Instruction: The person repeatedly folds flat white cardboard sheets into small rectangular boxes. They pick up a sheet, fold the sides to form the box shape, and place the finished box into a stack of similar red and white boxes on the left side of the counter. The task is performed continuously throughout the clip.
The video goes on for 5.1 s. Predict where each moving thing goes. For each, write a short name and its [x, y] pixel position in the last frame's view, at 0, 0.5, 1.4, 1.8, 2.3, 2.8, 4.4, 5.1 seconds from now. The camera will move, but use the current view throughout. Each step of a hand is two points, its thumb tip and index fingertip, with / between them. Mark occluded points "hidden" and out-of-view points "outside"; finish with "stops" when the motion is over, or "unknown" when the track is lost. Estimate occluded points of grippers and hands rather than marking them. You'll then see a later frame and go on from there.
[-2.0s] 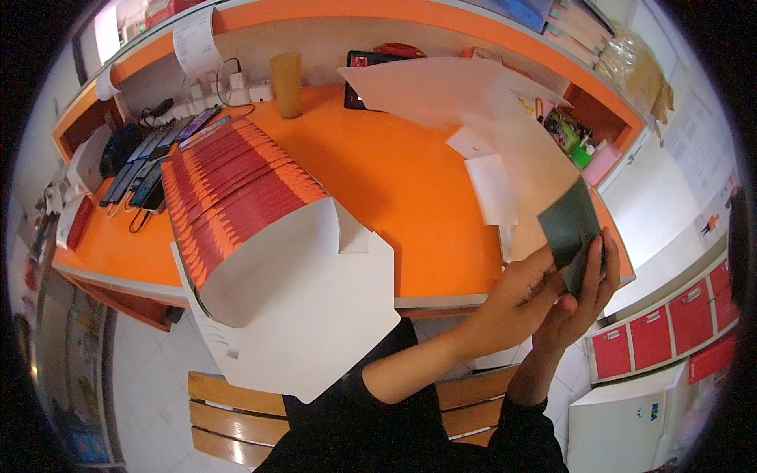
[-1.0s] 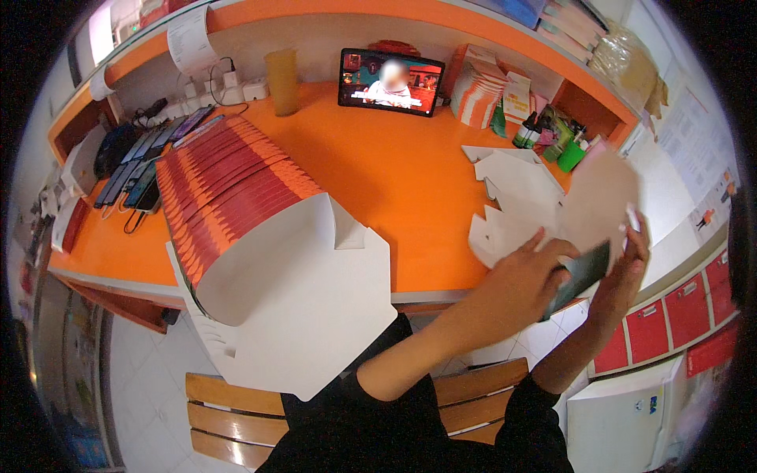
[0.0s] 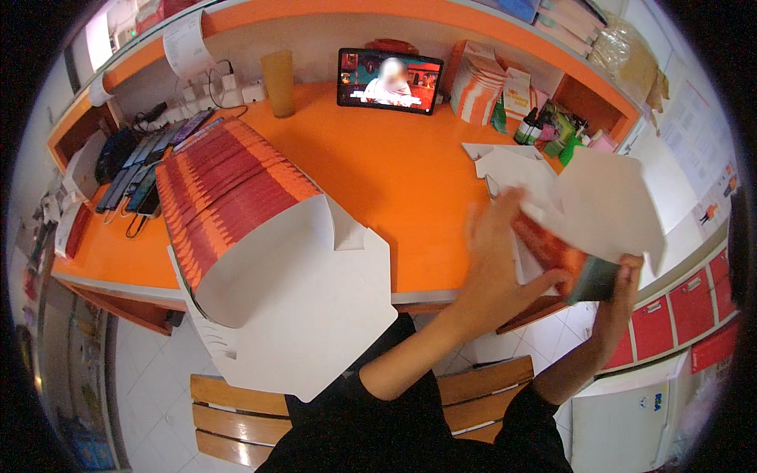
red and white cardboard box: [574, 236] [520, 221] [505, 234] [500, 242] [525, 225] [507, 243] [305, 288] [302, 287]
left hand: [557, 276]/[516, 193] [534, 314]/[553, 278] [521, 278]/[525, 268] [536, 300]/[538, 289] [492, 228]/[502, 202] [542, 266]/[545, 268] [262, 340]/[209, 255] [259, 331]/[214, 263]
right hand: [622, 269]/[620, 255] [641, 240]/[631, 214] [552, 256]/[558, 247] [553, 276]/[574, 260] [509, 310]/[547, 303] [535, 324]/[560, 303] [359, 263]/[349, 198] [360, 264]/[340, 201]

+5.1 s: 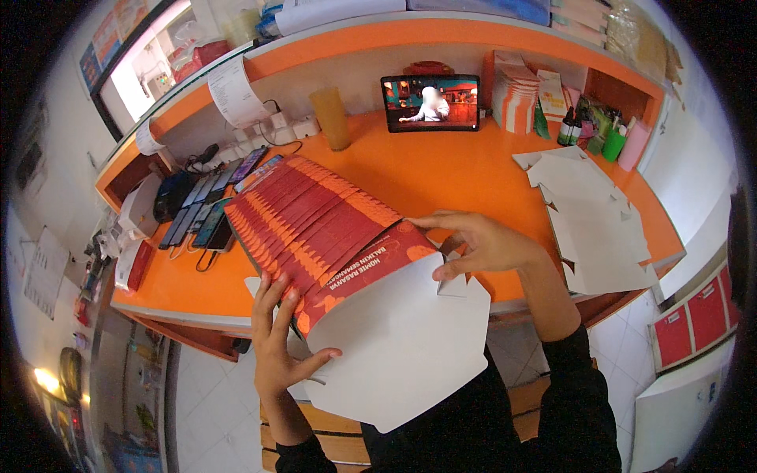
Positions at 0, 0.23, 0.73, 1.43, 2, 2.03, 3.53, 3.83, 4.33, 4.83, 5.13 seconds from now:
red and white cardboard box: [589, 222] [589, 222] [589, 222] [589, 222] [589, 222] [589, 222] [589, 222] [589, 222] [591, 216] [597, 222] [580, 196]
left hand: [343, 351]/[299, 291] [339, 346]/[300, 295] [330, 347]/[296, 292] [327, 350]/[298, 300] [334, 349]/[297, 294] [333, 349]/[297, 295] [306, 317]/[294, 294] [311, 315]/[293, 289] [555, 367]/[566, 324] [570, 302]/[575, 277] [595, 227]/[588, 219]
right hand: [436, 282]/[411, 226] [422, 264]/[405, 223] [410, 252]/[415, 252] [423, 282]/[409, 239] [409, 272]/[404, 236] [409, 272]/[404, 237] [406, 222]/[387, 210] [413, 222]/[402, 201] [629, 266]/[652, 265] [649, 252]/[659, 250] [606, 272]/[614, 238]

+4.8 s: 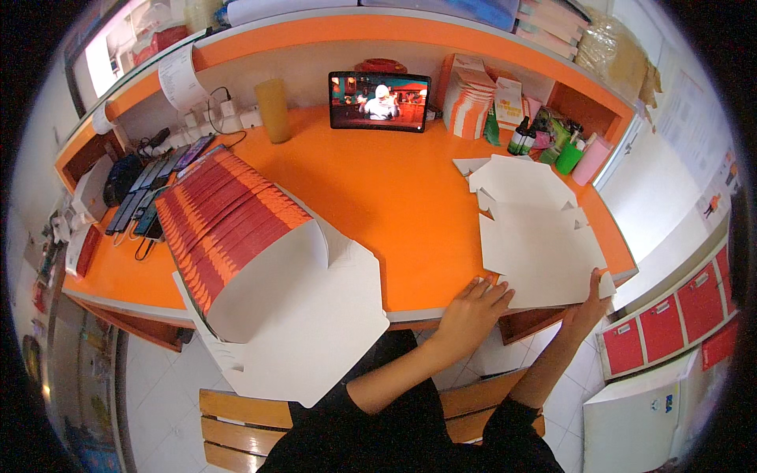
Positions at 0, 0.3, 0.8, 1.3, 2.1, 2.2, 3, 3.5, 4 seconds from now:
red and white cardboard box: [538, 234] [518, 207] [490, 158] [510, 231] [508, 230] [545, 211] [477, 259] [490, 252] [475, 257]
left hand: [501, 313]/[508, 288] [529, 241]/[525, 232] [541, 258]/[550, 232] [497, 281]/[509, 262] [499, 268]/[453, 216] [495, 263]/[419, 209] [487, 317]/[494, 275] [503, 289]/[502, 285] [504, 286]/[507, 278]
right hand: [594, 269]/[606, 267] [541, 286]/[552, 253] [544, 293]/[567, 223] [574, 239]/[570, 214] [555, 254]/[553, 241] [602, 252]/[593, 233] [551, 313]/[562, 287] [558, 253]/[570, 247] [547, 250]/[547, 242]

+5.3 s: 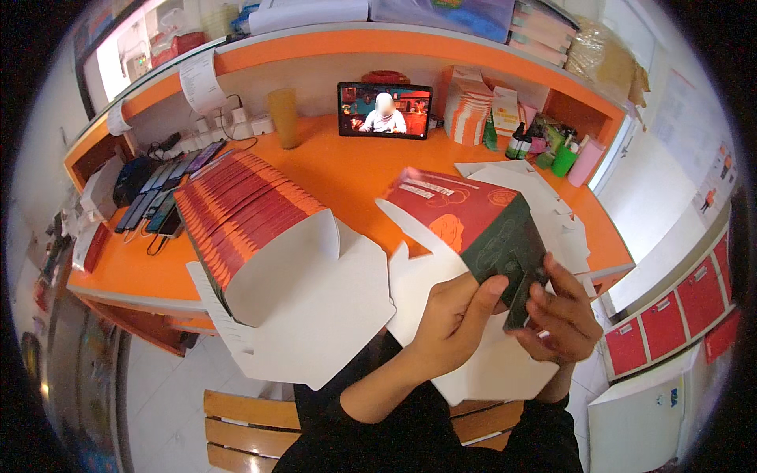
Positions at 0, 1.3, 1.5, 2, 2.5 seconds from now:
red and white cardboard box: [473, 266] [402, 296] [336, 287] [305, 300] [309, 291]
left hand: [498, 285]/[506, 288] [281, 338]/[214, 291] [239, 313]/[211, 237] [253, 325]/[236, 248] [258, 321]/[236, 253]
right hand: [507, 324]/[531, 307] [465, 242]/[459, 186] [388, 242]/[371, 191] [358, 255]/[353, 216] [341, 239]/[335, 222]

